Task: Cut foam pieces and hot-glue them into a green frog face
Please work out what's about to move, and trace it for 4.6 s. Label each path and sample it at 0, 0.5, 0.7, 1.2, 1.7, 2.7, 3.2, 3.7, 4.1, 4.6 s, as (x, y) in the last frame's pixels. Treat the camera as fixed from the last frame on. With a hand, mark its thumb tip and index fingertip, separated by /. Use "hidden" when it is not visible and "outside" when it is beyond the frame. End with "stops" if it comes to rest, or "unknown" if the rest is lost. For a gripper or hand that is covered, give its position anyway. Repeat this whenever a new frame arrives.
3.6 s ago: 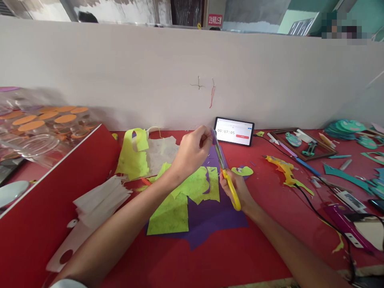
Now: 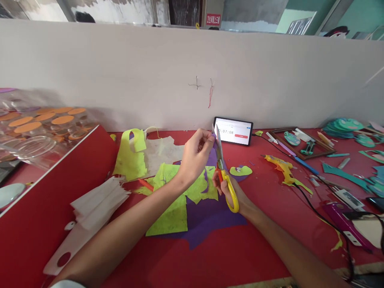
scissors with yellow and red handles: (222, 169) (224, 169) (224, 168) (226, 168) (227, 167) (215, 171) (210, 173) (190, 191) (188, 195) (188, 195)
small purple foam piece: (214, 135) (216, 140) (216, 141) (215, 137) (215, 134) (210, 132) (204, 131) (221, 147) (222, 156) (223, 164)
left hand: (214, 137)/(212, 145) (216, 142)/(214, 148) (215, 142)/(213, 149) (215, 138)/(214, 140) (213, 138)/(214, 138) (214, 135)/(209, 133) (204, 130)/(200, 133) (221, 149)/(219, 150) (217, 164)/(218, 164) (217, 170)/(218, 171)

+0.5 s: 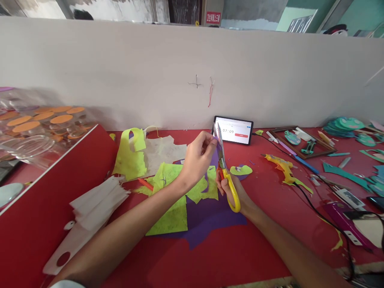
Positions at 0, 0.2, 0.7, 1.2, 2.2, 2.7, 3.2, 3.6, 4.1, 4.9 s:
scissors with yellow and red handles: (224, 168) (224, 168) (226, 167) (227, 167) (215, 171) (210, 173) (190, 191) (188, 195) stops
small purple foam piece: (216, 139) (216, 140) (215, 136) (215, 133) (210, 131) (204, 130) (221, 147) (222, 155) (223, 163) (223, 166)
left hand: (216, 141)/(214, 148) (216, 141)/(213, 148) (215, 138)/(214, 139) (213, 137)/(214, 137) (214, 134)/(209, 133) (204, 129)/(200, 132) (221, 149)/(220, 149) (217, 163)/(218, 163) (217, 170)/(219, 171) (219, 170)/(220, 170)

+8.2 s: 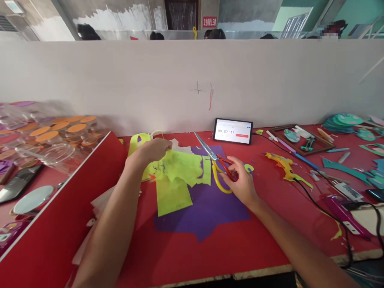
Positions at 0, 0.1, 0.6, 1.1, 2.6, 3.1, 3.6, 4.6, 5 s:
scissors with yellow and red handles: (214, 158) (213, 158) (212, 160) (204, 173) (178, 186) stops
lime green foam sheet with cutouts: (179, 174) (175, 168) (173, 160) (171, 157) stops
left hand: (162, 147)/(165, 150) (160, 144)/(164, 147) (175, 149)/(175, 148) (179, 206)/(187, 197) (216, 175)/(220, 164) (221, 187)/(231, 179) (216, 172)/(224, 169) (212, 173)/(215, 169) (197, 154)/(201, 153)
right hand: (221, 172)/(226, 158) (221, 173)/(225, 159) (219, 175)/(222, 162) (210, 186)/(210, 172) (228, 194)/(228, 197) (226, 198)/(226, 198) (225, 197)/(225, 198) (224, 194)/(224, 196) (225, 192)/(224, 195)

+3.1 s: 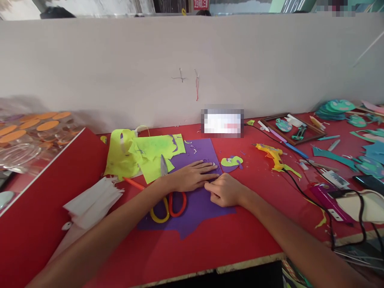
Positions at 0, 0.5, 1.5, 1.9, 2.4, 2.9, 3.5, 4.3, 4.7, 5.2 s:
curved lime green foam cutout: (232, 161) (232, 161) (232, 161) (232, 161) (232, 161) (232, 161) (229, 163) (232, 159) (213, 166) (206, 169)
curved purple foam cutout: (230, 168) (230, 168) (230, 168) (230, 168) (230, 168) (230, 168) (228, 168) (229, 166) (209, 172) (203, 176)
yellow hot glue gun: (274, 154) (274, 154) (274, 154) (274, 154) (274, 154) (274, 154) (274, 154) (274, 154) (274, 154) (266, 151)
left hand: (207, 183)/(218, 174) (202, 167)/(211, 164) (198, 169)/(202, 165) (184, 149)/(189, 148) (184, 192)/(178, 196) (191, 155)/(194, 149) (189, 153)/(194, 155) stops
right hand: (212, 193)/(212, 194) (212, 192)/(212, 193) (211, 190)/(211, 191) (211, 188)/(210, 190) (211, 188)/(210, 190) (212, 185)/(210, 188) (233, 160)/(234, 157) (236, 156)/(238, 156) (217, 161)/(219, 163) (257, 151)/(260, 151)

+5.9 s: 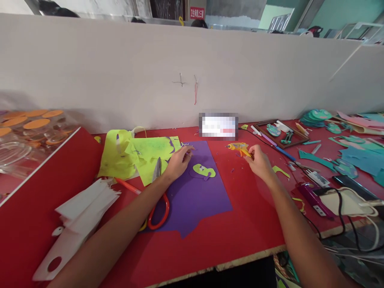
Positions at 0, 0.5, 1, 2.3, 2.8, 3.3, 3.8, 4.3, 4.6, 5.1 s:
curved lime green foam cutout: (204, 170) (205, 172) (206, 173) (203, 172) (205, 173) (206, 171) (205, 164) (206, 164) (206, 168) (209, 163)
curved purple foam cutout: (202, 177) (201, 178) hidden hidden hidden (204, 175) (204, 175) (204, 175) (204, 175) (206, 170)
yellow hot glue gun: (242, 149) (230, 156) stops
left hand: (190, 154)/(195, 152) (201, 166)/(204, 166) (202, 171)/(204, 169) (201, 169)/(199, 167) (201, 169)/(199, 168) (199, 168)/(198, 169) (198, 163)/(197, 164) (200, 163)/(200, 159) (200, 163)/(201, 161) (198, 157)/(202, 160)
right hand: (245, 157)/(249, 154) (234, 159)/(237, 160) (209, 177)/(207, 175) (210, 175)/(208, 179) (211, 172)/(210, 172) (220, 164)/(209, 159) (218, 164)/(221, 144) (218, 162)/(218, 148) (215, 165)/(212, 163) (218, 161)/(217, 159)

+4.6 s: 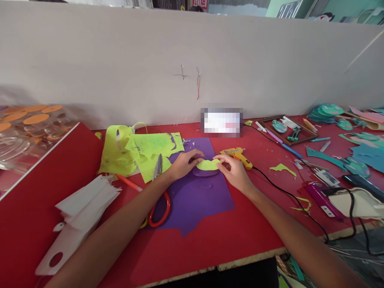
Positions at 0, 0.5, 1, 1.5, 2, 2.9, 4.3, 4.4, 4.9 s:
curved lime green foam cutout: (208, 165) (211, 160) (220, 153) (207, 167) (208, 170) (208, 166) (204, 153) (201, 150) (196, 145)
yellow hot glue gun: (236, 154) (236, 154) (236, 154) (236, 154) (236, 154) (236, 154) (241, 146) (235, 148) (219, 158)
left hand: (202, 160)/(203, 157) (200, 154)/(204, 157) (202, 164)/(205, 161) (198, 161)/(206, 162) (205, 166)/(206, 161) (203, 165)/(205, 163) (198, 155)/(197, 156) (195, 152)/(194, 153) (190, 149)/(189, 149)
right hand: (217, 162)/(214, 160) (221, 158)/(219, 156) (231, 152)/(230, 152) (217, 164)/(218, 165) (216, 166)/(218, 167) (216, 163)/(219, 165) (232, 153)/(241, 152) (228, 155)/(237, 152) (221, 163)/(227, 162)

